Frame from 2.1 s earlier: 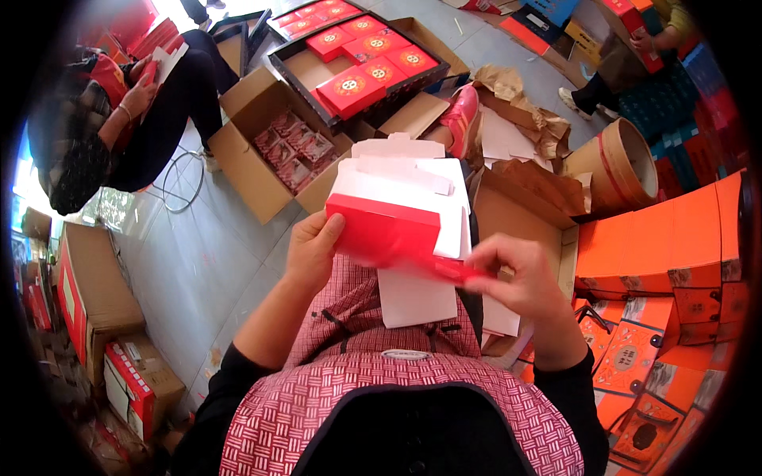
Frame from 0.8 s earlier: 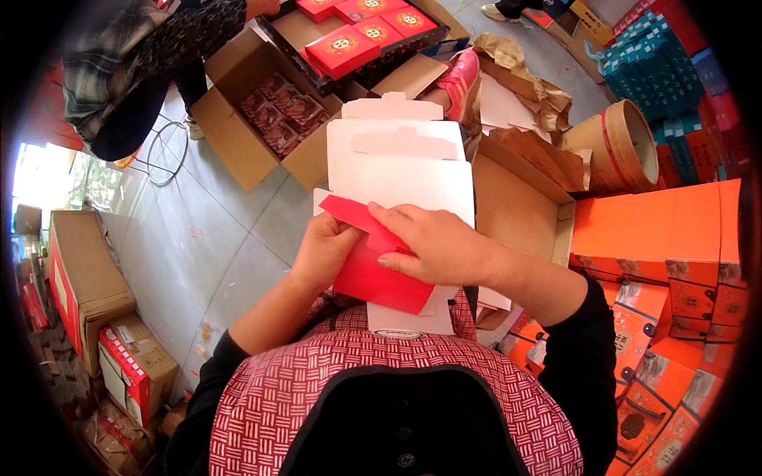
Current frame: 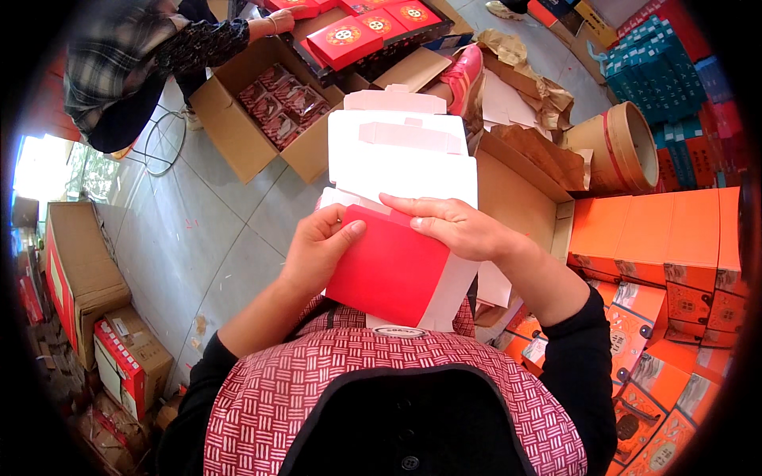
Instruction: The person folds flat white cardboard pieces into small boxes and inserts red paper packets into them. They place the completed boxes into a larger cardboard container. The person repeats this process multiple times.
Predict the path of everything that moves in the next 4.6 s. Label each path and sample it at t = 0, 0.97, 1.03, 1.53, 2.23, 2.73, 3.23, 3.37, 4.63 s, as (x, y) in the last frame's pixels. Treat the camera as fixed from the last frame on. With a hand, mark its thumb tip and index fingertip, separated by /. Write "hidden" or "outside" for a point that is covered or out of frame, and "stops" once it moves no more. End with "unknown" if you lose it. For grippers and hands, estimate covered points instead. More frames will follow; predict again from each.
red cardboard box: (388, 267) (381, 268) (381, 268) (398, 183) (393, 246) (407, 258) (403, 261) (404, 263) (396, 254)
left hand: (360, 223)/(368, 222) (359, 218)/(367, 218) (358, 216)/(366, 218) (318, 163)/(282, 124) (357, 193)/(370, 185) (373, 216)/(382, 200) (376, 218)/(377, 185) (378, 217)/(386, 201) (391, 200)/(385, 166)
right hand: (418, 225)/(384, 200) (415, 238)/(380, 213) (414, 239)/(380, 214) (452, 183)/(447, 146) (443, 194)/(437, 187) (414, 206)/(413, 199) (412, 214)/(398, 198) (410, 214)/(398, 202) (440, 223)/(436, 198)

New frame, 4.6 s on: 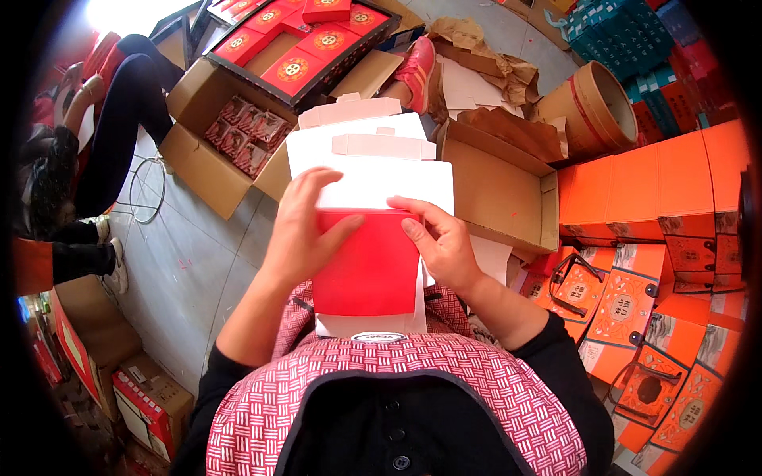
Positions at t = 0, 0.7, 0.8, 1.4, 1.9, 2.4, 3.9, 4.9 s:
red cardboard box: (367, 263) (364, 265) (365, 263) (363, 239) (371, 206) (369, 232) (357, 195) (370, 277)
plastic-wrapped mooncake packet: hidden hidden hidden hidden (265, 144) (363, 145) (433, 182) hidden
left hand: (352, 211)/(338, 180) (338, 219)/(341, 226) (340, 217)/(342, 225) (265, 135)/(264, 138) (262, 157)/(262, 158) (338, 191)/(332, 188) (332, 190)/(338, 175) (333, 227)/(347, 225)
right hand: (405, 224)/(397, 200) (383, 227)/(382, 210) (382, 227)/(383, 214) (401, 186)/(392, 175) (411, 175)/(403, 178) (456, 155)/(399, 164) (437, 168)/(449, 146) (421, 233)/(412, 230)

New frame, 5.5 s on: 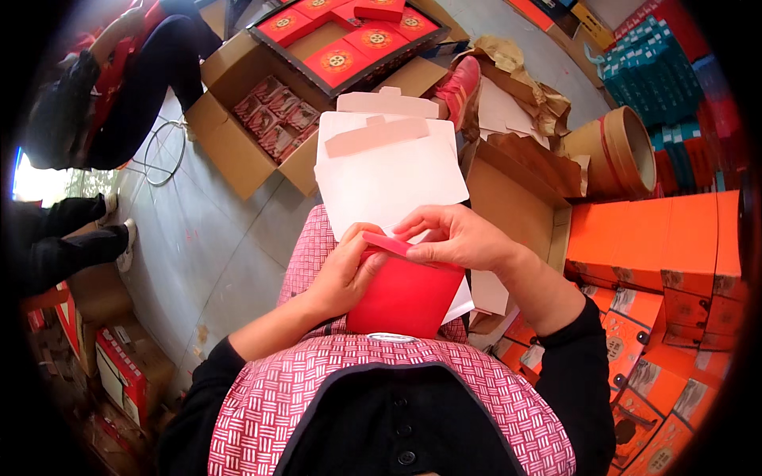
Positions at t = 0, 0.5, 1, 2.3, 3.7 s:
left hand: (383, 257)/(387, 244) (389, 264)/(371, 229) (390, 277)/(377, 256) (423, 255)/(416, 247) (348, 263)/(365, 253)
right hand: (408, 250)/(400, 238) (414, 254)/(390, 234) (408, 255)/(389, 242) (436, 243)/(429, 233) (446, 269)/(433, 263)

